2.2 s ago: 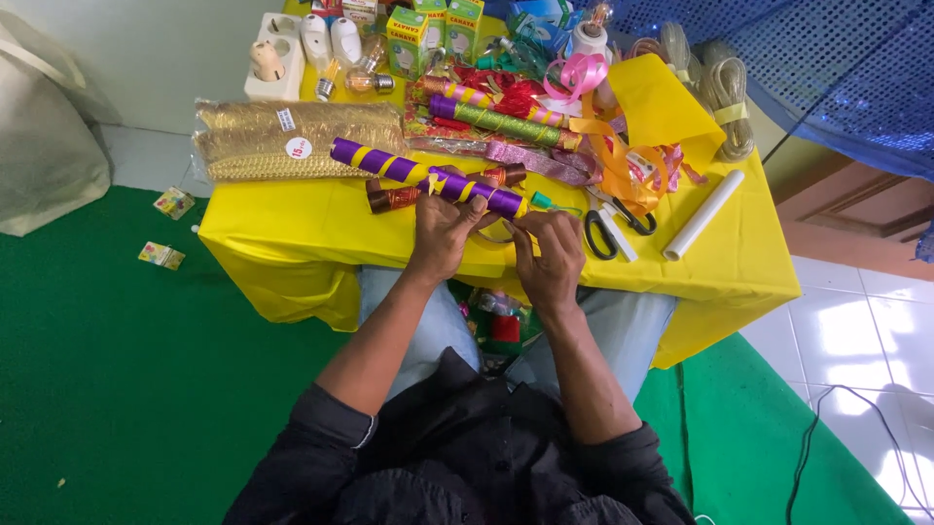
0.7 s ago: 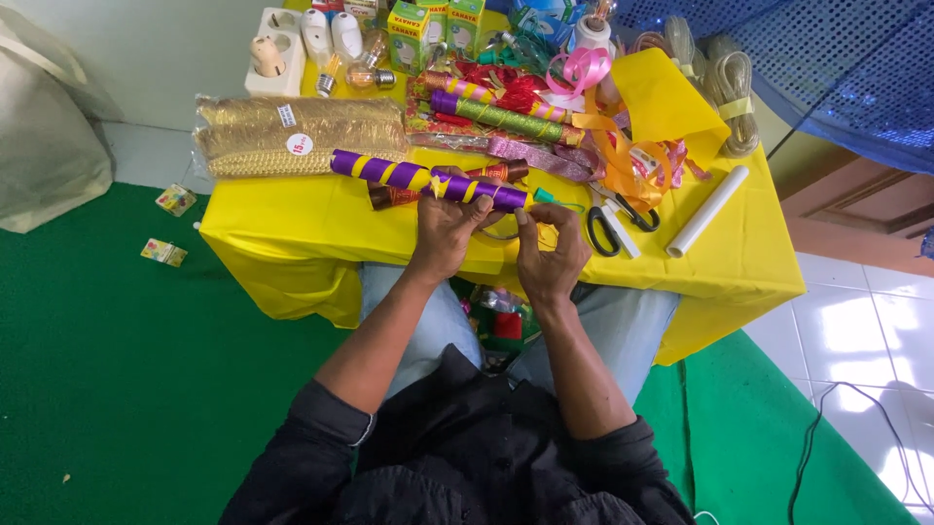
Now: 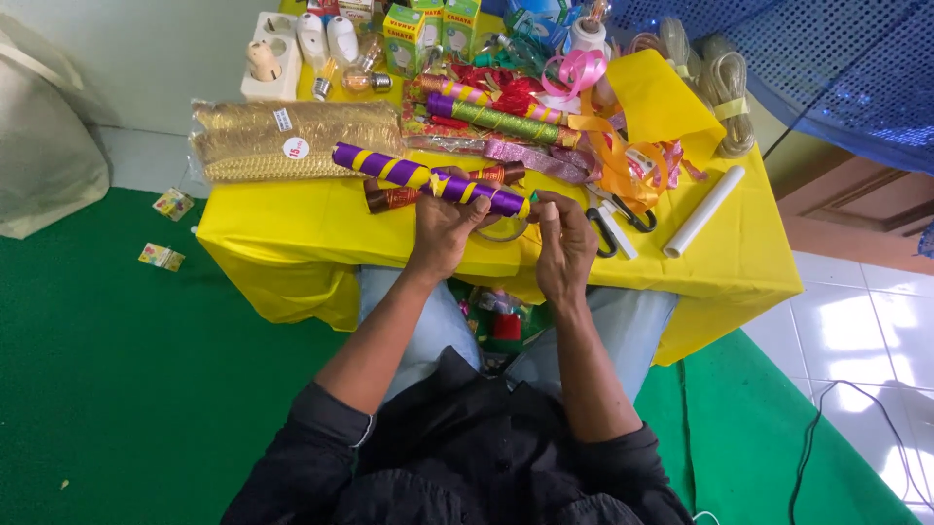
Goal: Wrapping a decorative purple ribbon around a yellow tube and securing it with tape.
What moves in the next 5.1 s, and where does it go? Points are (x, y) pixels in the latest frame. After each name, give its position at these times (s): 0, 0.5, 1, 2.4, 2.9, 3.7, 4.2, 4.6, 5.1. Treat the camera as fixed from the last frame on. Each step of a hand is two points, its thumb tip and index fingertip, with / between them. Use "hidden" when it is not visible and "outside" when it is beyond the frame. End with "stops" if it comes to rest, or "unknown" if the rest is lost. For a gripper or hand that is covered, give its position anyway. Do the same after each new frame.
yellow tube wrapped in purple ribbon: (432, 181) (438, 180) (461, 171) (463, 179) (462, 179) stops
left hand: (493, 208)/(471, 179) (501, 210)/(483, 177) (459, 193)/(466, 175) (469, 187)/(467, 162) (473, 189)/(468, 160) (476, 196)/(469, 174) (479, 200)/(473, 177) (471, 196)/(470, 176) (468, 190)/(467, 171)
right hand: (553, 206)/(537, 193) (528, 214)/(524, 201) (548, 217)/(545, 206) (537, 220)/(539, 204) (534, 222)/(539, 209) (490, 209)/(494, 195) (507, 205)/(500, 198) (561, 198)/(552, 190) (539, 202)/(532, 205)

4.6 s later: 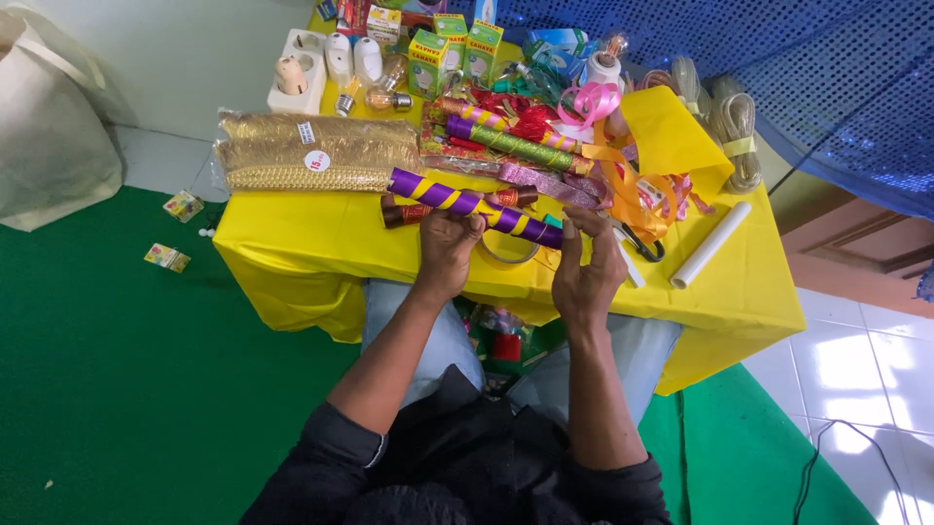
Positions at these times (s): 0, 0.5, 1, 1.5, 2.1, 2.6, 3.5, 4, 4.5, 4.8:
right hand: (575, 225)/(566, 217) (553, 227)/(545, 231) (502, 253)/(501, 252) (506, 250)/(506, 249) (510, 251)/(507, 250) (494, 256)/(493, 254) (485, 261)/(474, 250) (487, 266)/(483, 264) (501, 256)/(492, 254) (495, 258)/(488, 257)

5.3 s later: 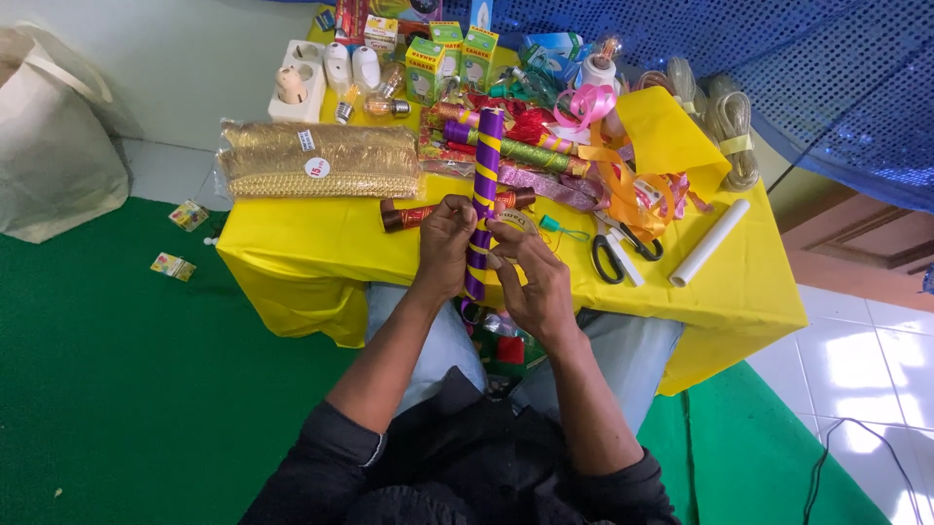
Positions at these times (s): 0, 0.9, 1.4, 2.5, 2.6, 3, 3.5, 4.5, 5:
right hand: (494, 255)/(489, 255) (513, 236)/(505, 236) (501, 230)/(498, 242) (511, 227)/(502, 222) (509, 226)/(498, 220) (509, 227)/(494, 222) (509, 227)/(490, 224) (520, 233)/(494, 212) (511, 236)/(491, 220)

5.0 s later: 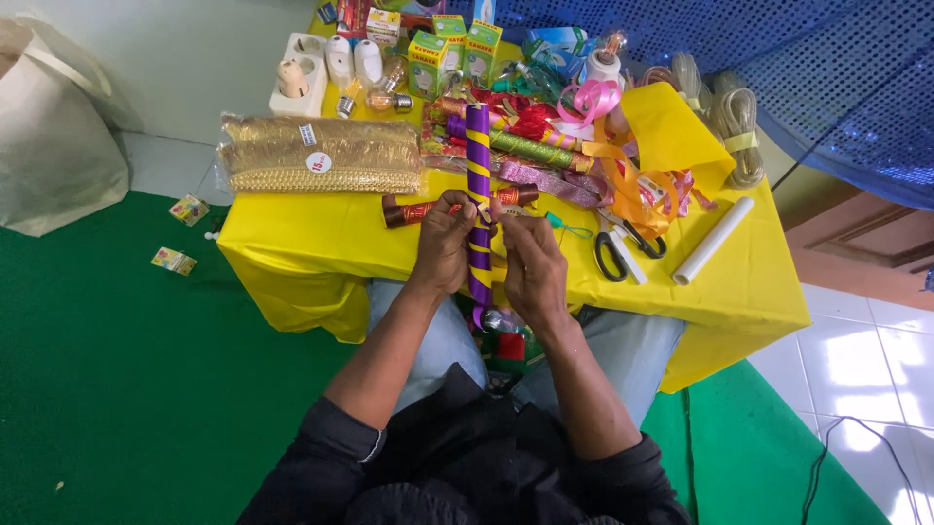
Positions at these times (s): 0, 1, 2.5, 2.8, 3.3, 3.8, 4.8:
right hand: (513, 232)/(494, 215) (500, 221)/(495, 218) (494, 243)/(485, 242) (489, 246)/(484, 246) (488, 247)/(481, 248) (517, 230)/(507, 227) (506, 227)/(507, 215)

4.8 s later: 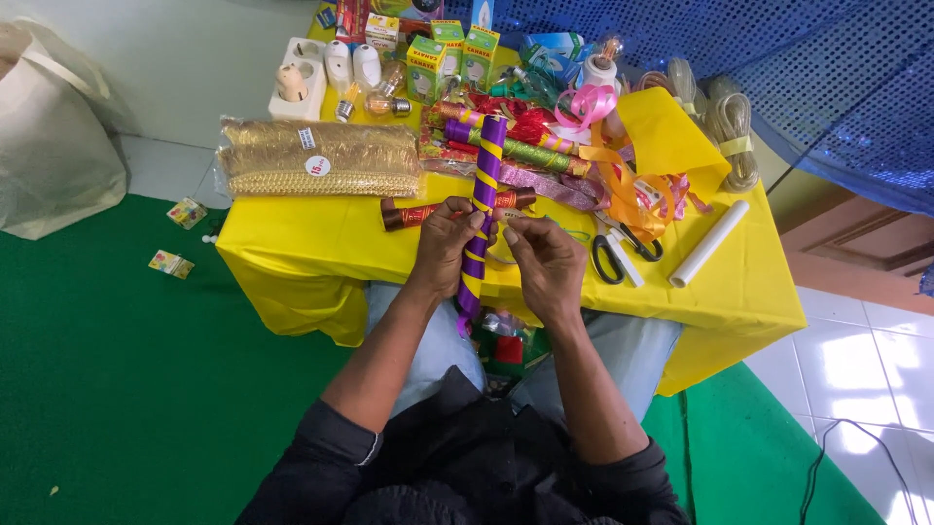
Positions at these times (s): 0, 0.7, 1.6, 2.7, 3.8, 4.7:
yellow tube wrapped in purple ribbon: (482, 216) (482, 217) (483, 217) (485, 217) (479, 214) (454, 191)
left hand: (480, 215)/(469, 210) (481, 218)/(470, 213) (482, 217)/(473, 212) (486, 219)/(479, 210) (474, 205)/(469, 200) (449, 183)/(446, 170)
right hand: (504, 231)/(506, 219) (508, 232)/(502, 223) (502, 228)/(489, 217) (499, 227)/(483, 217) (494, 236)/(480, 216) (483, 251)/(494, 211)

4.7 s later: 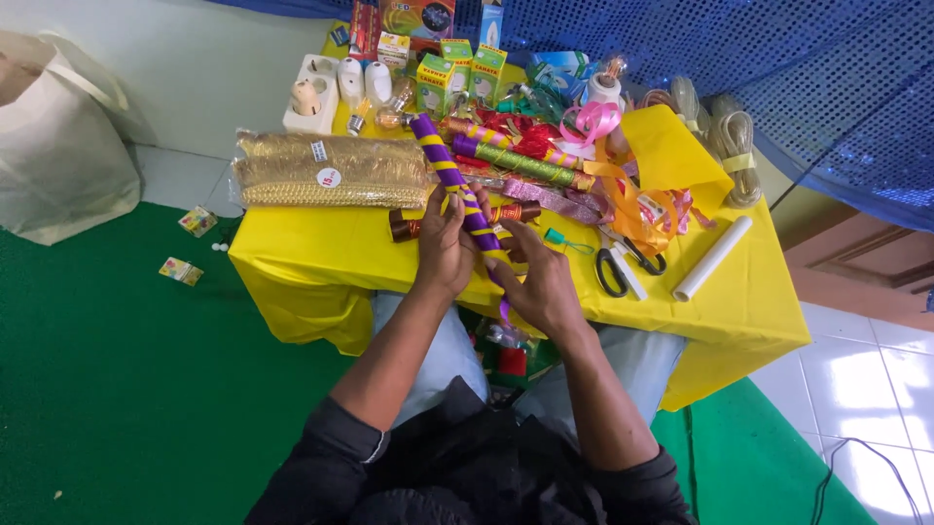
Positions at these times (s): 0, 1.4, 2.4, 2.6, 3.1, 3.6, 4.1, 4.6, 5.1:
yellow tube wrapped in purple ribbon: (463, 203) (476, 208) (374, 175) (391, 189) (405, 208) (460, 210) (471, 213) stops
roll of yellow tape: (512, 244) (512, 244) (512, 244) (512, 244) (514, 247) (554, 208) (546, 208) (542, 214) (534, 223)
left hand: (458, 195)/(455, 182) (480, 216)/(469, 196) (353, 174)/(351, 161) (379, 184)/(371, 176) (404, 201)/(398, 196) (465, 207)/(454, 198) (471, 204)/(442, 188) (468, 218)/(461, 205) (521, 234)/(513, 198)
right hand: (490, 262)/(501, 223) (531, 238)/(525, 217) (576, 219)/(558, 217) (559, 223)/(549, 219) (534, 236)/(536, 237) (586, 214)/(595, 209) (566, 225)/(575, 213) (559, 233)/(565, 214) (554, 239)/(563, 224)

